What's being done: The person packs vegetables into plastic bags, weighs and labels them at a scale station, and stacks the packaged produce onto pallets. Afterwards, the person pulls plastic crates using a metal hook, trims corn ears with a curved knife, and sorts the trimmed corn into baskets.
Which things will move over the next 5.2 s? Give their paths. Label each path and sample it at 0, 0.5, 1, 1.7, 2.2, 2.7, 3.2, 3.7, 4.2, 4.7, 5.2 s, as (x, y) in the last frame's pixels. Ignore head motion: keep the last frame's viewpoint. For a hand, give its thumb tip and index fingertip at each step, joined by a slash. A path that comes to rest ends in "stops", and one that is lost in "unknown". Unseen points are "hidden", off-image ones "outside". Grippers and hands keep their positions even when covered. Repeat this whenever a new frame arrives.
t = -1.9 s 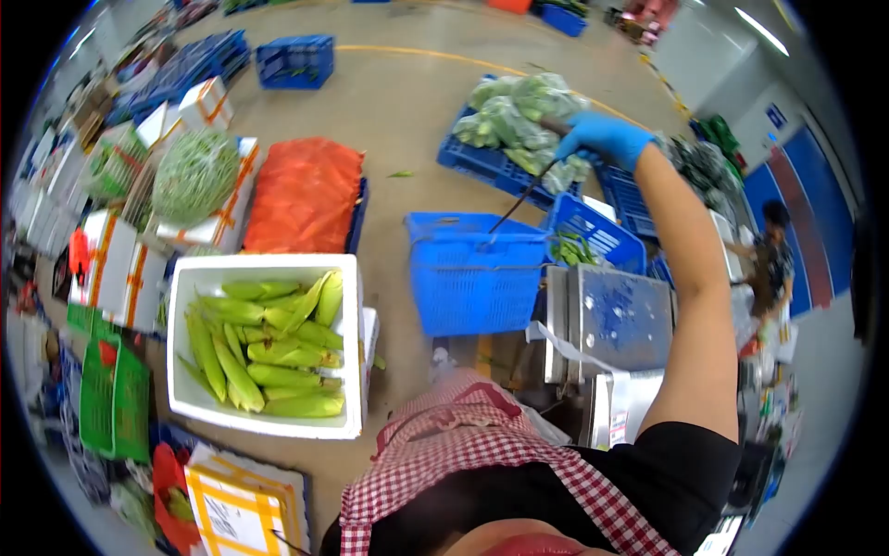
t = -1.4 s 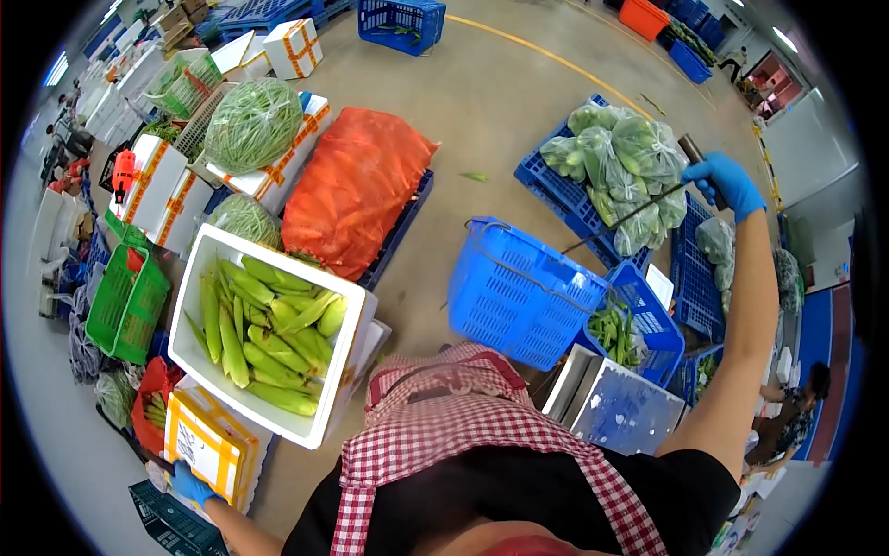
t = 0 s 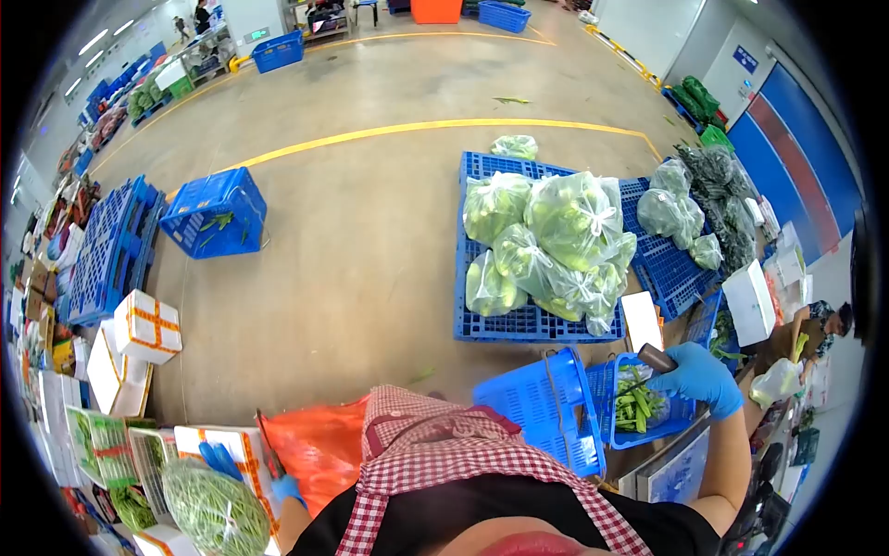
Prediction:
metal hook with wooden handle: (642, 370) (440, 263) (316, 213) (310, 140) (307, 121) (331, 107) (342, 82) (256, 116) (247, 129) (265, 94) (279, 102)
curved knife: (268, 448) (222, 334) (188, 272) (200, 186) (243, 96) (292, 73) (378, 33) (361, 66) (346, 58) (359, 61) (363, 57)
empty light blue plastic crate: (545, 410) (381, 299) (297, 231) (303, 144) (308, 119) (338, 106) (352, 85) (375, 205) stops
blue plastic crate with corn husks: (214, 214) (214, 214) (214, 214) (214, 214) (214, 214) (214, 214) (214, 214) (214, 214) (229, 136) (258, 109) (266, 114)
left hand: (277, 467)/(275, 465) (235, 359)/(235, 363) (189, 290)/(192, 292) (207, 198)/(206, 201) (241, 106)/(241, 107) (289, 76)/(289, 77) (364, 40)/(363, 39) (344, 66)/(345, 66) (327, 62)/(327, 61) (343, 58)/(344, 60) (347, 59)/(347, 59)
right hand: (655, 388)/(661, 370) (428, 274)/(451, 280) (302, 218)/(317, 227) (303, 144)/(302, 145) (297, 125)/(297, 124) (326, 105)/(328, 111) (335, 79)/(336, 80) (258, 112)/(257, 114) (253, 115)/(253, 116) (260, 83)/(260, 83) (275, 93)/(275, 96)

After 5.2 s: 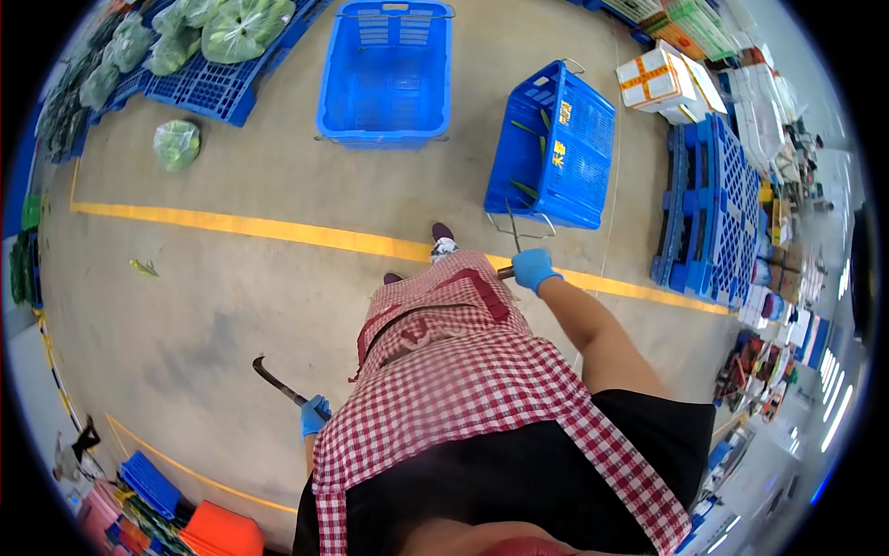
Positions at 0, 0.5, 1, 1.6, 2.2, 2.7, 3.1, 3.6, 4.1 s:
metal hook with wooden handle: (515, 235) (506, 232) (555, 170) (584, 227) (567, 230) (468, 188) (450, 171) (454, 167) (469, 205)
curved knife: (282, 386) (324, 383) (325, 364) (291, 370) (300, 301) (350, 129) (361, 120) (304, 109) (280, 129)
empty light blue plastic crate: (386, 72) (386, 72) (386, 72) (386, 72) (386, 72) (386, 72) (383, 69) (358, 66) (337, 94)
blue plastic crate with corn husks: (553, 147) (553, 148) (545, 151) (537, 176) (550, 206) (524, 175) (515, 167) (522, 170) (533, 182)
left hand: (319, 397)/(319, 399) (371, 397)/(371, 402) (366, 387)/(365, 383) (321, 386)/(323, 388) (319, 323)/(320, 331) (350, 143)/(348, 157) (360, 137)/(362, 143) (300, 122)/(301, 130) (276, 143)/(268, 148)
right hand: (521, 272)/(521, 271) (517, 239)/(518, 235) (572, 160)/(577, 165) (628, 234)/(641, 241) (570, 232)/(582, 233) (466, 231)/(476, 233) (441, 207)/(450, 208) (448, 212)/(459, 214) (459, 251)/(468, 259)

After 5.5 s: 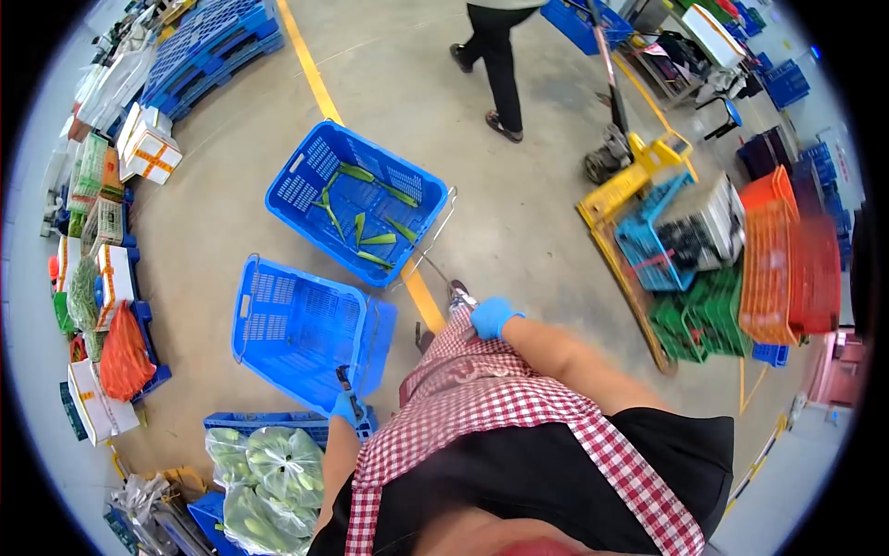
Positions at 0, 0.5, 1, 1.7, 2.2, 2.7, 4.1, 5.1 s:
metal hook with wooden handle: (440, 274) (460, 254) (457, 209) (537, 223) (491, 166) (461, 152) (551, 156) (597, 121)
curved knife: (347, 385) (302, 371) (326, 370) (362, 398) (322, 344) (307, 311) (309, 294) (278, 189)
empty light blue plastic crate: (308, 336) (282, 315) (296, 302) (310, 331) (281, 292) (277, 274) (280, 261) (256, 246)
blue plastic crate with corn husks: (357, 203) (355, 199) (355, 188) (371, 195) (334, 161) (339, 154) (371, 151) (439, 168)
left hand: (353, 391)/(355, 394) (311, 373)/(310, 380) (332, 372)/(333, 376) (370, 399)/(372, 406) (325, 345)/(328, 347) (309, 312)/(306, 317) (315, 293)/(315, 293) (279, 216)/(269, 231)
right hand: (483, 329)/(485, 323) (504, 304)/(505, 299) (506, 259)/(504, 259) (574, 276)/(572, 273) (540, 204)/(535, 203) (500, 202)/(500, 203) (606, 210)/(603, 212) (708, 184)/(712, 171)

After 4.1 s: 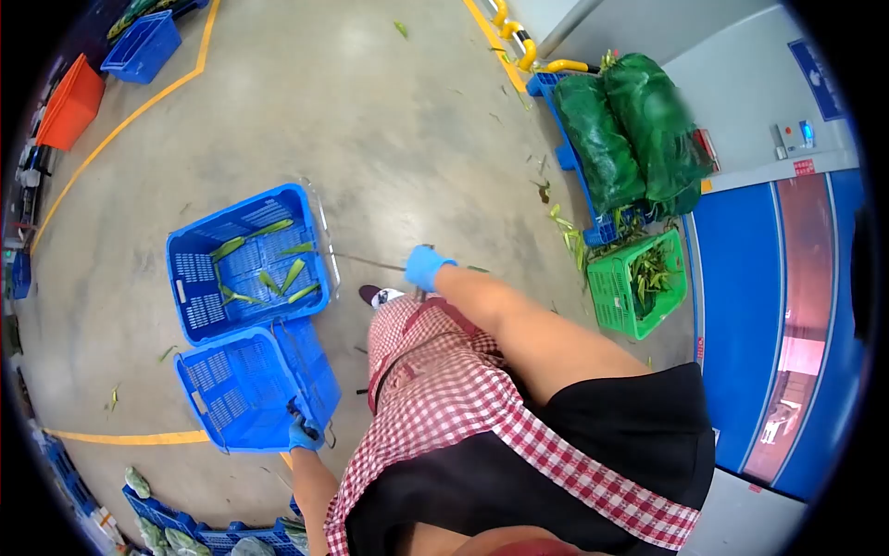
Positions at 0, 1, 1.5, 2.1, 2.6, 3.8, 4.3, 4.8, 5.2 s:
metal hook with wooden handle: (368, 261) (383, 232) (390, 203) (161, 327) (172, 273) (162, 300) (205, 178) (222, 177) (199, 219)
curved knife: (299, 418) (249, 399) (324, 486) (308, 477) (294, 436) (358, 459) (228, 446) (246, 441) (265, 443)
empty light blue plastic crate: (254, 385) (219, 364) (219, 364) (219, 364) (219, 364) (176, 356) (190, 268) (194, 243) (196, 244)
blue plastic crate with corn husks: (249, 263) (303, 235) (356, 215) (349, 219) stops
left hand: (300, 414)/(302, 417) (264, 413)/(269, 426) (336, 492)/(341, 504) (322, 480)/(331, 492) (308, 438)/(316, 444) (368, 434)/(377, 435) (241, 445)/(251, 450) (262, 445)/(272, 453) (288, 442)/(292, 455)
right hand: (423, 279)/(423, 277) (480, 265)/(484, 244) (431, 227)/(445, 204) (198, 331)/(197, 317) (191, 227)/(187, 221) (164, 263)/(169, 263) (229, 140)/(231, 138) (245, 186)/(245, 173) (204, 226)/(208, 222)

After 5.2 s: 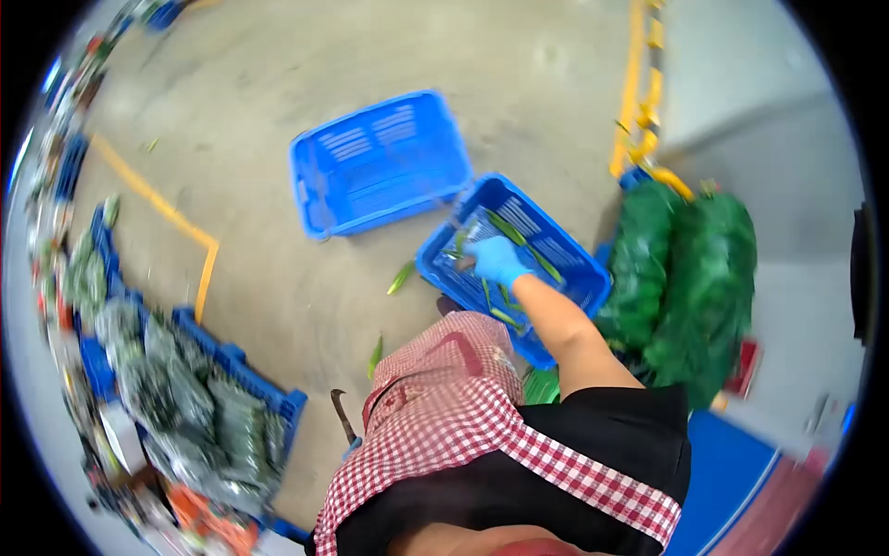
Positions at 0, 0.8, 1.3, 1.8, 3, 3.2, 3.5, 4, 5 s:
metal hook with wooden handle: (465, 246) (546, 528) (543, 502) (476, 380) hidden hidden hidden hidden hidden
curved knife: (343, 417) (443, 422) (506, 483) (360, 442) (598, 485) (602, 483) (610, 478) (642, 454) (713, 337)
blue plastic crate with corn husks: (514, 271) (514, 271) (514, 271) (514, 271) (514, 271) (514, 271) (514, 271) (514, 249) (505, 246)
left hand: (368, 431)/(366, 442) (429, 436)/(419, 444) (504, 492)/(500, 496) (368, 438)/(374, 448) (500, 399)/(496, 399) (491, 423)/(487, 424) (567, 434)/(562, 431) (621, 390)/(617, 389) (656, 323)/(651, 320)
right hand: (468, 262)/(473, 260) (516, 534)/(517, 535) (529, 521)/(531, 518) (463, 397)/(462, 382) (585, 494)/(581, 495) (586, 494)/(584, 496) (597, 488)/(594, 489) (623, 470)/(621, 467) (710, 344)/(705, 339)

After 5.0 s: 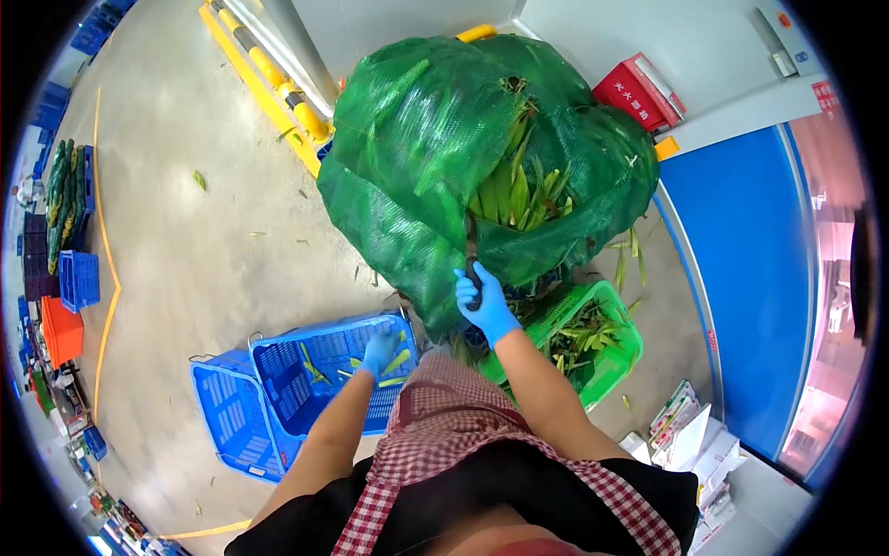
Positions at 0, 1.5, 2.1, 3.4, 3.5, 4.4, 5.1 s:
curved knife: (471, 252) (519, 328) (509, 131) (512, 140) (511, 141) (493, 253) (523, 323)
green mesh sack of corn: (465, 160) (458, 170) (445, 155) (445, 165) (444, 166) (449, 164) (452, 171)
left hand: (399, 342)/(398, 340) (432, 231)/(433, 230) (446, 193)/(445, 190) (441, 213)/(443, 208) (443, 216)/(445, 213) (415, 246)/(416, 243) (416, 233)/(411, 235)
right hand: (476, 265)/(460, 277) (524, 355)/(532, 358) (517, 178)/(524, 184) (520, 178)/(532, 182) (523, 185)/(535, 190) (490, 289)/(494, 291) (520, 362)/(522, 368)

